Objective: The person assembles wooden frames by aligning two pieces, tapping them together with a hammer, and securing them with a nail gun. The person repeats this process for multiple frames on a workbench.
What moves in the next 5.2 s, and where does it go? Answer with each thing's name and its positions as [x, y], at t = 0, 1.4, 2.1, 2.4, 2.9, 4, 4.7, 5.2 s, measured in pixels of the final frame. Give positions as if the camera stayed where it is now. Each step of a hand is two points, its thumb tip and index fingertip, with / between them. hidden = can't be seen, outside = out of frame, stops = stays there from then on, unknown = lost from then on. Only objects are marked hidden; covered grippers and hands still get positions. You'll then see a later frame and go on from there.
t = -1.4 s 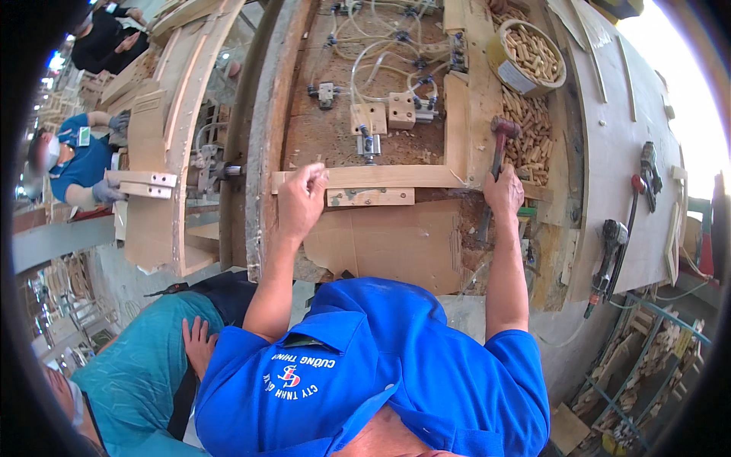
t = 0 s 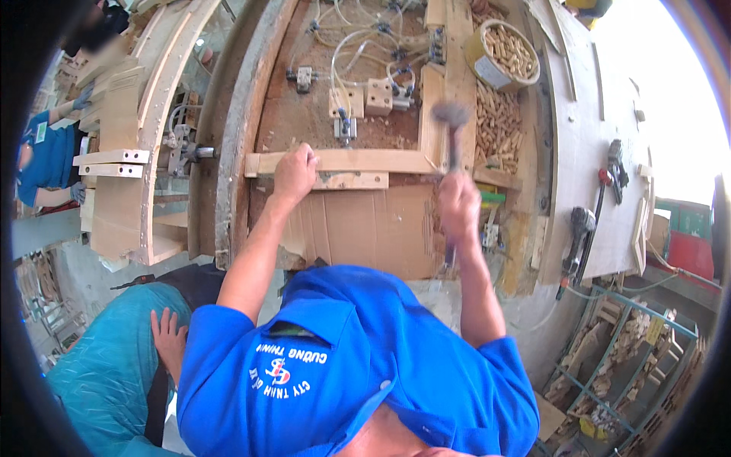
red-headed hammer: [452, 149] [469, 111] stops
black and silver nail gun: [580, 240] [580, 240] [593, 239] [547, 217] [456, 180] [454, 178] [499, 199] [575, 231]
left hand: [317, 156]/[309, 157] [317, 166]/[308, 166] [377, 207]/[369, 205] [423, 221]/[420, 220] [443, 190]/[433, 196] [444, 193]/[436, 206] [439, 194]/[430, 194] [311, 75]/[308, 76]
right hand: [456, 175]/[445, 188] [498, 143]/[513, 134] [585, 230]/[597, 232] [560, 212]/[549, 215] [468, 165]/[455, 173] [461, 158]/[451, 171] [511, 194]/[507, 199] [574, 231]/[591, 227]

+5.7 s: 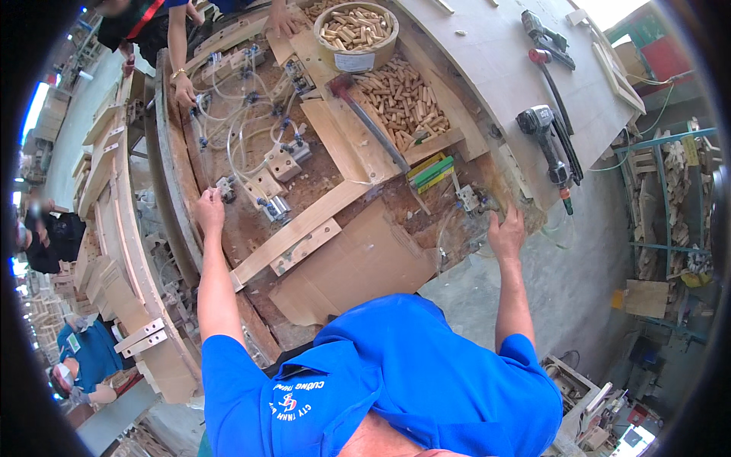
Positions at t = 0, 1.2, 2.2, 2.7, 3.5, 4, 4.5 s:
L-shaped wooden frame: [318, 213] [314, 210] [236, 161] [189, 136] outside outside outside
left hand: [218, 181]/[216, 185] [266, 231]/[260, 237] [234, 250]/[245, 256] [287, 211]/[302, 235] [256, 196]/[266, 194] [221, 259]/[227, 255] [248, 250]/[256, 250]
right hand: [497, 205]/[506, 193] [468, 234]/[465, 230] [420, 202]/[416, 196] [344, 268]/[346, 236] [439, 31]/[454, 27] [416, 3]/[434, 7] [410, 88]/[414, 81]

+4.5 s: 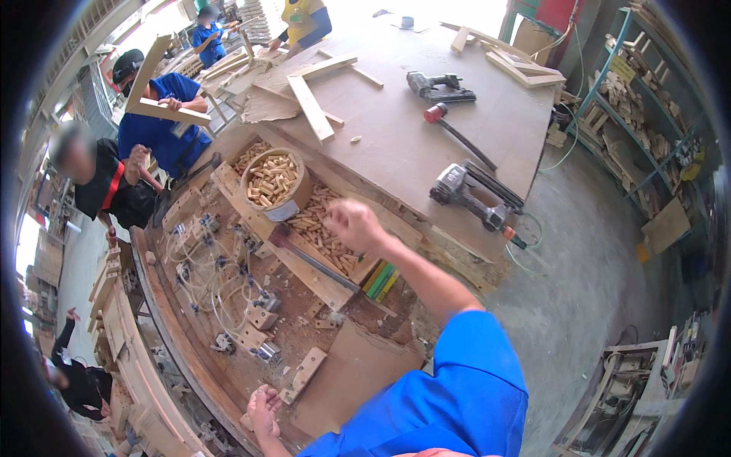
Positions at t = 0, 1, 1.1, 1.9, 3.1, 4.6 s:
left hand: [258, 388]/[266, 386] [311, 411]/[317, 408] [311, 411]/[317, 407] [308, 403]/[314, 399] [305, 401]/[311, 398] [304, 407]/[310, 402]
right hand: [327, 222]/[331, 212] [369, 416]/[369, 405] [370, 417]/[371, 406] [367, 411]/[364, 397] stops

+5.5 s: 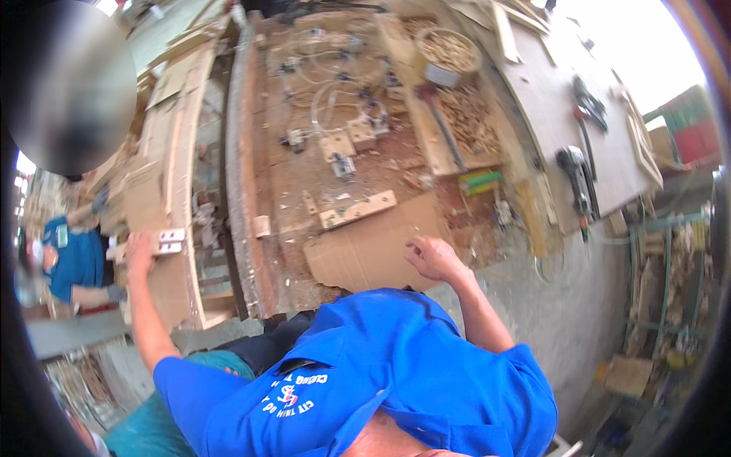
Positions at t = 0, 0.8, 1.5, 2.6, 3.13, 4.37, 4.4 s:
long wooden rail: [151, 239] [371, 247] [372, 250] stops
short wooden rail: [154, 250] [387, 254] stops
wooden dowel: hidden [470, 130] [487, 175] [436, 209] [417, 227] stops
left hand: [150, 250]/[149, 219] [382, 270]/[379, 248] [383, 265]/[381, 245] [383, 271]/[381, 249] stops
right hand: [412, 252]/[414, 243] [470, 130]/[470, 127] [496, 177]/[493, 179] [446, 206]/[446, 202] [419, 233]/[421, 234] [449, 220]/[448, 216] [442, 225]/[441, 222]

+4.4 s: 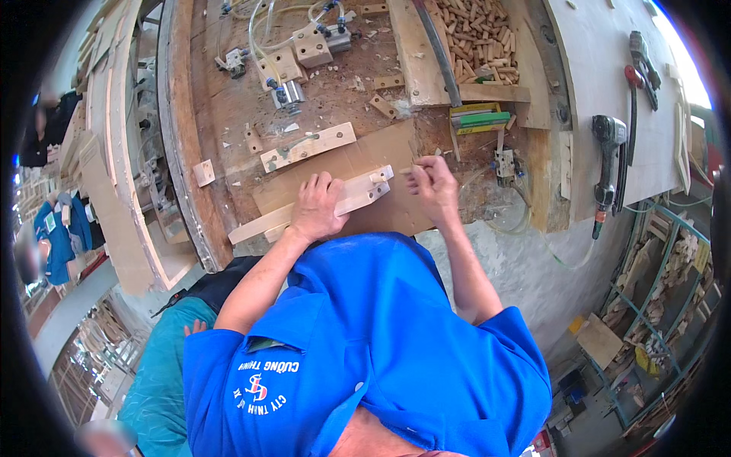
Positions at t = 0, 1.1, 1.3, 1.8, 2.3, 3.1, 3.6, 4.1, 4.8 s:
red-headed hammer: [435, 41] [442, 33] [453, 110] [411, 210] [436, 205] [436, 30] [424, 22] stops
long wooden rail: [312, 205] [311, 199] [312, 203] [309, 201] [311, 199] [295, 129] [360, 109] [263, 168] [240, 239]
short wooden rail: [333, 210] [332, 206] [333, 207] [335, 201] [337, 202] [329, 88] [395, 100] [480, 64] [414, 163]
wooden dowel: [384, 175] [384, 175] [384, 175] [384, 175] [384, 175] [325, 30] [344, 5] [365, 3] hidden
wooden dowel: [407, 170] [378, 174] [378, 174] [378, 174] [378, 174] [303, 45] [346, 33] [384, 67] hidden
left hand: [343, 211]/[340, 186] [345, 208]/[340, 186] [348, 206]/[341, 184] [347, 204]/[340, 183] [348, 202]/[341, 183] [339, 123]/[307, 92] [369, 99]/[357, 50] [335, 168]/[274, 40] [281, 246]/[209, 150]
right hand: [419, 163]/[419, 158] [431, 37]/[446, 37] [454, 127]/[457, 117] [420, 198]/[409, 204] [429, 184]/[418, 194] [432, 42]/[446, 21] [361, 121]/[399, 69] [440, 145]/[515, 74] [437, 220]/[479, 180]

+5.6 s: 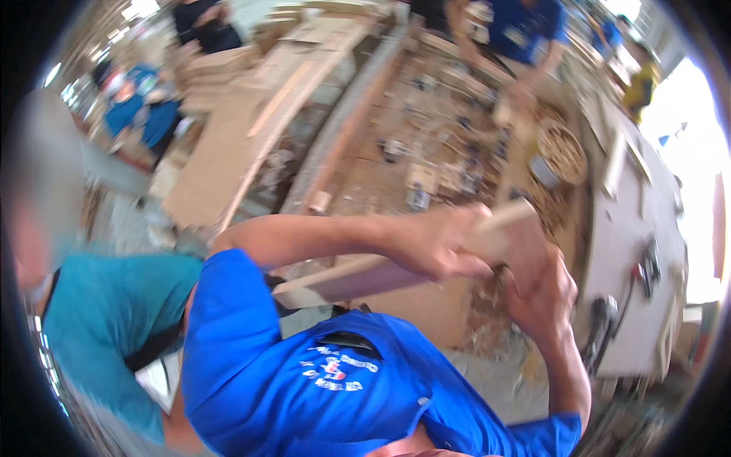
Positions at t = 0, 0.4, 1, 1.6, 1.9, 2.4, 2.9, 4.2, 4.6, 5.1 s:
long wooden rail: [400, 265] [433, 219] [402, 221] [410, 220] stops
short wooden rail: [528, 249] [530, 212] [487, 203] stops
left hand: [480, 277]/[488, 234] [479, 240]/[482, 197] [418, 247]/[429, 220] [357, 222]/[372, 204] [352, 220]/[373, 210] [374, 200]/[379, 185] [393, 154]/[389, 153] [410, 259]/[414, 233] [407, 258]/[414, 233] unknown
right hand: [514, 280]/[538, 254] [515, 232]/[535, 205] [513, 261]/[529, 243] [501, 228]/[525, 216] [483, 222]/[522, 202] [478, 229]/[523, 207] [477, 228]/[522, 206] [530, 329]/[526, 332] stops

